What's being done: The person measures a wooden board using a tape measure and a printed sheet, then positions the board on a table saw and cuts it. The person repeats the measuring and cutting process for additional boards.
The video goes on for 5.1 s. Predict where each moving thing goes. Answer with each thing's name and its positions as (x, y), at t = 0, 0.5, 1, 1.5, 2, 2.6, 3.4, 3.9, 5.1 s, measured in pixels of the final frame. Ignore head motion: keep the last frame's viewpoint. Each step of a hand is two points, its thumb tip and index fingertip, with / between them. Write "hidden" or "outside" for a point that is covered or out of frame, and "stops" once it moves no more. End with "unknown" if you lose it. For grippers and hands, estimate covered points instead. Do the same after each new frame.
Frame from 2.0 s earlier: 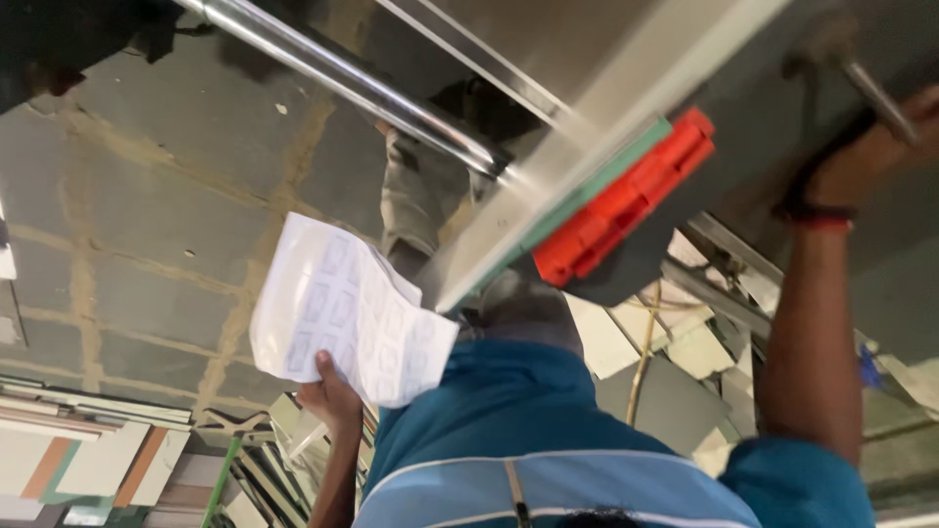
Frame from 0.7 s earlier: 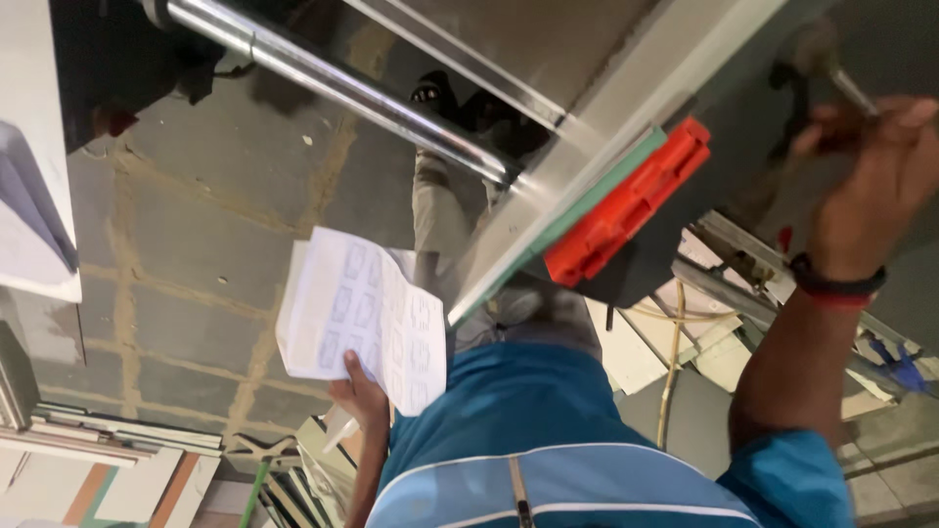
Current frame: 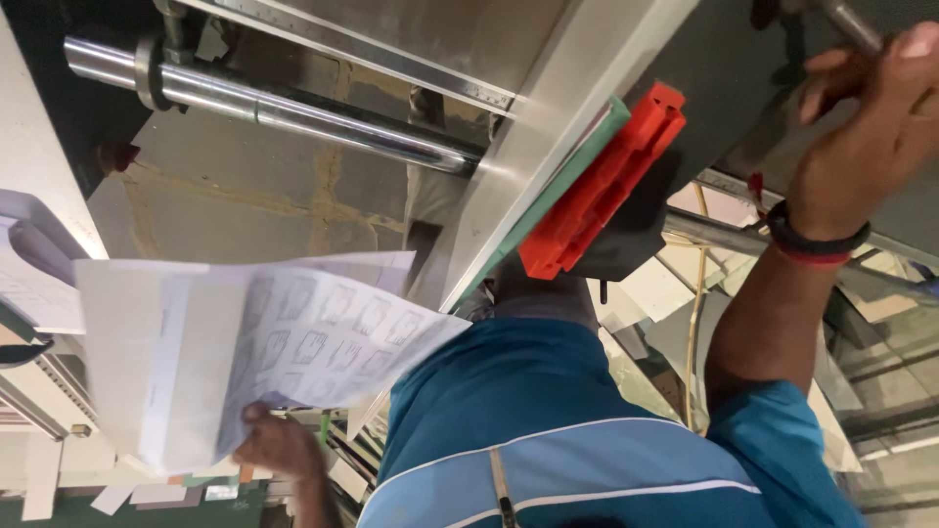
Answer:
white printed paper sheets: (242, 349) (269, 334) (308, 326) (293, 326) (304, 306) (302, 318) (302, 317) (289, 225) (301, 188)
aluminium saw rip fence with grey carriage and red block: (572, 173) (557, 167) (558, 170) (558, 166) (559, 162) (560, 164) (560, 161) stops
left hand: (243, 407)/(244, 399) (235, 395)/(229, 392) (286, 356)/(294, 351) (314, 364)/(318, 355) (320, 350)/(320, 340) (320, 361)/(320, 350) (322, 359)/(327, 349) (300, 308)/(291, 292) (335, 240)/(340, 239)
right hand: (909, 72)/(838, 94) (896, 74)/(815, 80) (908, 74)/(824, 83) (907, 67)/(834, 72) (919, 66)/(844, 83) (865, 61)/(832, 32) (899, 46)/(844, 31) (737, 189)/(715, 189) (678, 252)/(656, 248)

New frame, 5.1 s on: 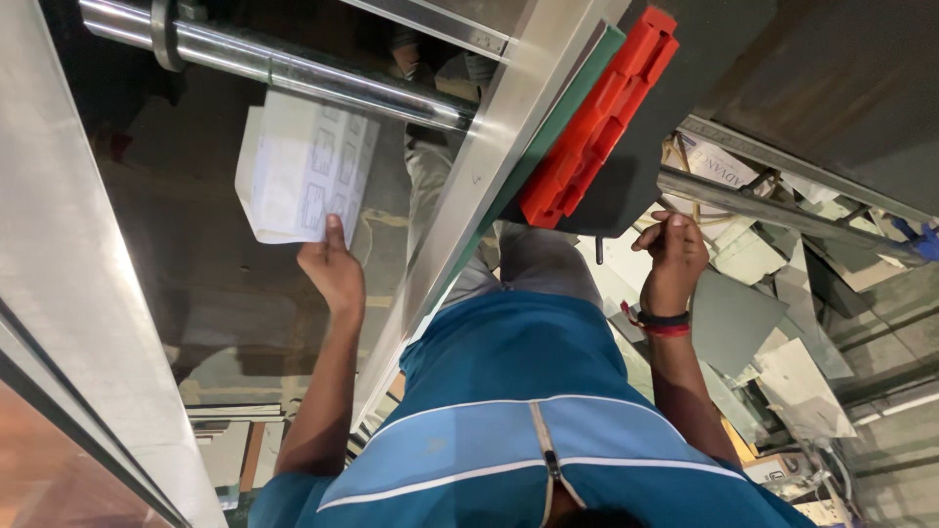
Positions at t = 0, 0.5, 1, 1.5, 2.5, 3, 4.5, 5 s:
white printed paper sheets: (305, 169) (332, 172) (406, 191) (393, 168) (414, 189) (421, 202) (377, 233) (371, 240)
left hand: (341, 220)/(345, 220) (357, 214)/(363, 216) (416, 233)/(418, 235) (400, 210)/(403, 215) (429, 222)/(441, 224) (437, 237)/(443, 226) (383, 286)/(385, 288) (379, 291)/(382, 295)
right hand: (677, 216)/(655, 216) (642, 220)/(623, 215) (631, 212)/(593, 202) (579, 193)/(565, 181) (584, 183)/(575, 158) (575, 172)/(550, 149) (461, 239)/(428, 244) (467, 241)/(441, 245)

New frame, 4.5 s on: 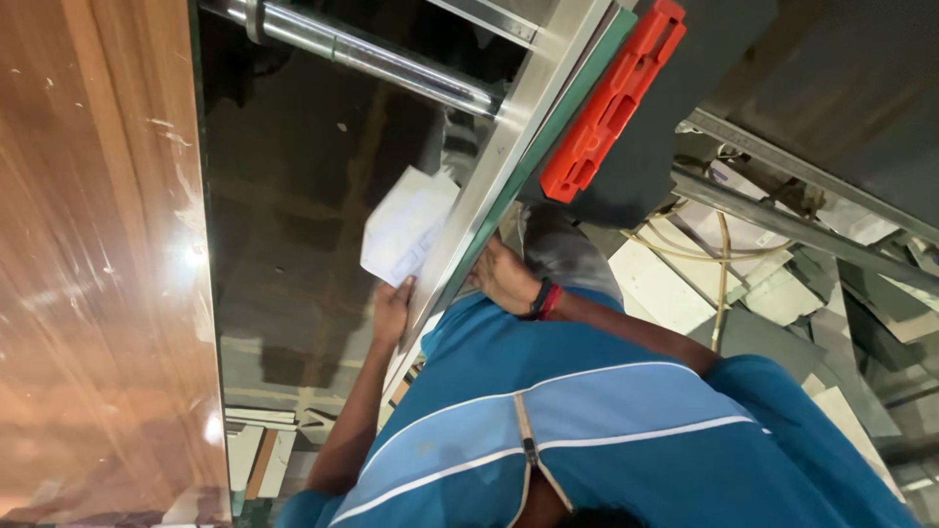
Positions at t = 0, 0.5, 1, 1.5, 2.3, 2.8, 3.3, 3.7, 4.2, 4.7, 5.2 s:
white printed paper sheets: (408, 224) (402, 230) (359, 207) (324, 230) (525, 376) (553, 372) (690, 458) (719, 223) (753, 193) (746, 213) (680, 253)
left hand: (408, 274)/(411, 277) (405, 278)/(407, 284) (379, 276)/(378, 272) (354, 314)/(354, 305) (441, 458)/(461, 456) (480, 450)/(485, 440) (600, 501)/(608, 492) (535, 401)/(525, 389) (496, 314)/(484, 289) outside outside
right hand: (485, 228)/(454, 233) (490, 233)/(466, 236) (618, 230)/(606, 230) (644, 231)/(634, 233) (690, 221)/(683, 218) (721, 222)/(705, 206) (693, 316)/(688, 283) (762, 249)/(752, 217) (791, 223)/(778, 203) (769, 258)/(763, 238) (707, 300)/(710, 272)

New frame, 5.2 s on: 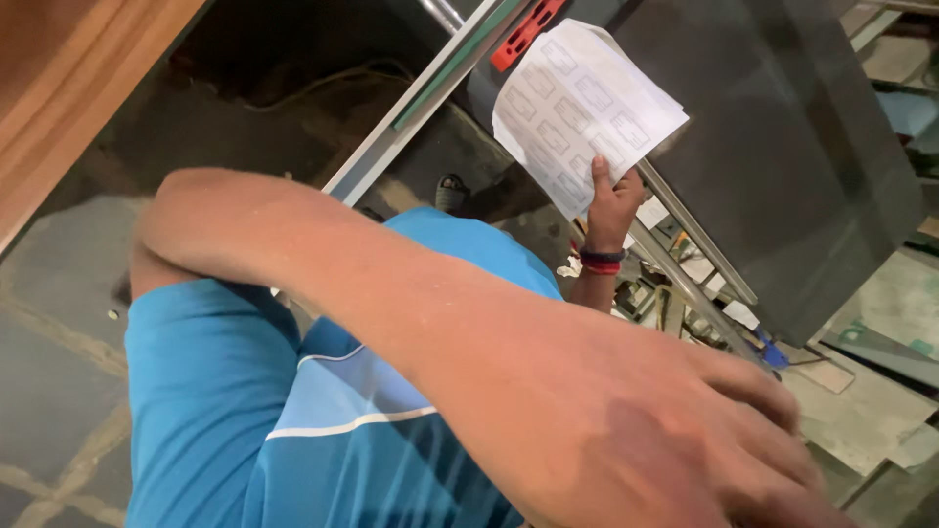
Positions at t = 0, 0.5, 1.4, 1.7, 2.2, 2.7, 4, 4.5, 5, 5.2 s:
white printed paper sheets: (584, 114) (551, 120) (540, 109) (542, 103) (513, 118) (460, 161) (513, 203) (538, 193) (549, 190) (528, 194)
blue air blow gun with yellow hose: (772, 353) (772, 353) (772, 353) (772, 353) (772, 353) (772, 353) (772, 353) (758, 359) (744, 364) (768, 322)
left hand: outside outside outside/(730, 512) (347, 62)/(358, 25) (375, 166)/(352, 135) (404, 167)/(413, 147) (484, 242)/(483, 218) (508, 233)/(509, 217) (517, 224)/(520, 201) (494, 223)/(500, 199)
right hand: (602, 158)/(602, 149) (571, 152)/(570, 155) (550, 161)/(553, 156) (552, 156)/(554, 146) (532, 163)/(535, 148) (509, 208)/(504, 196) (771, 347)/(790, 345) unknown

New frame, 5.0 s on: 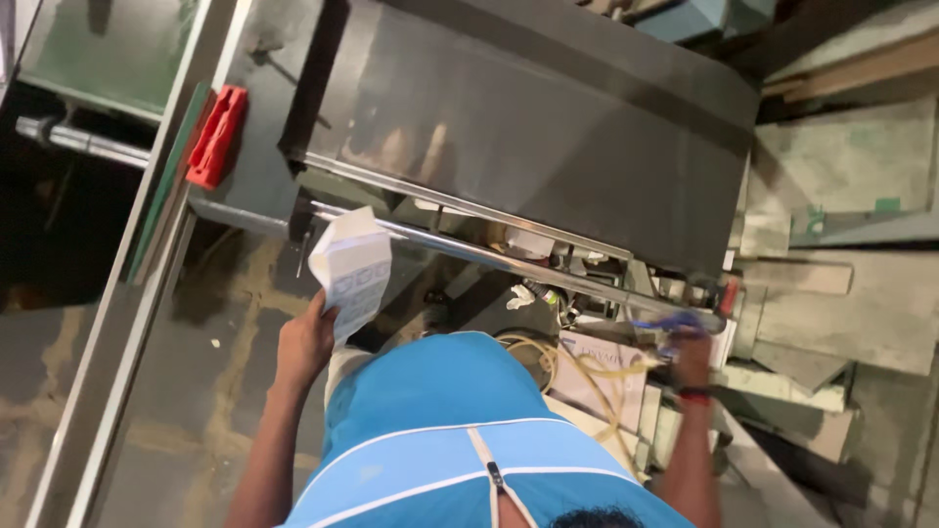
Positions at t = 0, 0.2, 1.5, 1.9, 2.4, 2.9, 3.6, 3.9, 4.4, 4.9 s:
white printed paper sheets: (352, 267) (341, 278) (241, 321) (231, 342) (268, 328) (216, 268) (210, 263) (216, 268) (208, 285) (204, 286)
blue air blow gun with yellow hose: (675, 327) (616, 286) (368, 312) (427, 296) (368, 233) (116, 68) (156, 48) (202, 65) (329, 74) (389, 112)
left hand: (335, 313)/(328, 291) (320, 321)/(315, 297) (305, 281)/(304, 279) (286, 306)/(287, 296) (235, 376)/(235, 359) (199, 260)/(206, 248) (195, 270)/(196, 271) (198, 275)/(200, 273) (193, 273)/(189, 263) (186, 272)/(178, 255)
right hand: (674, 322)/(670, 319) (639, 294)/(614, 274) (390, 334)/(406, 322) (446, 310)/(454, 303) (372, 238)/(392, 253) (112, 95)/(155, 90) (132, 56)/(182, 58) (188, 69)/(242, 95) (308, 77)/(362, 88) (371, 110)/(402, 139)

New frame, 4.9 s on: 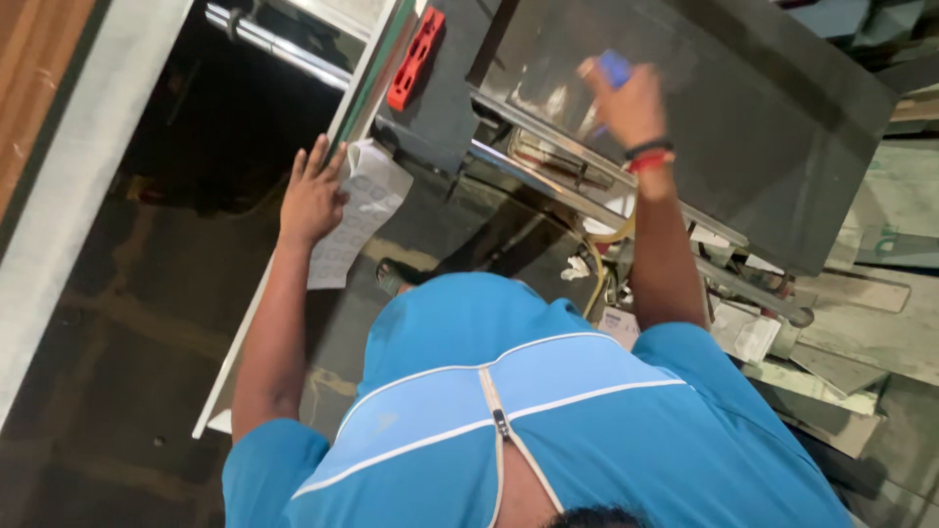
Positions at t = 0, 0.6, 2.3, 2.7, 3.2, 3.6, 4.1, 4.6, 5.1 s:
white printed paper sheets: (359, 210) (361, 215) (358, 255) (386, 306) (401, 287) (387, 301) (422, 282) (448, 213) (286, 209)
blue air blow gun with yellow hose: (610, 72) (635, 231) (839, 304) (863, 290) (804, 284) (799, 291) (799, 291) hidden hidden
left hand: (347, 194)/(341, 176) (344, 204)/(334, 203) (327, 273)/(326, 241) (367, 312)/(361, 298) (376, 307)/(370, 299) (370, 334)/(360, 326) (401, 311)/(398, 302) (419, 255)/(416, 247) (225, 263)/(170, 251)
right hand: (588, 67)/(600, 100) (618, 227)/(638, 250) (806, 298)/(840, 279) (829, 287)/(844, 285) (779, 287)/(795, 275) (776, 296)/(804, 286) (708, 281)/(739, 283) (544, 211)/(538, 196) (356, 186)/(341, 169)

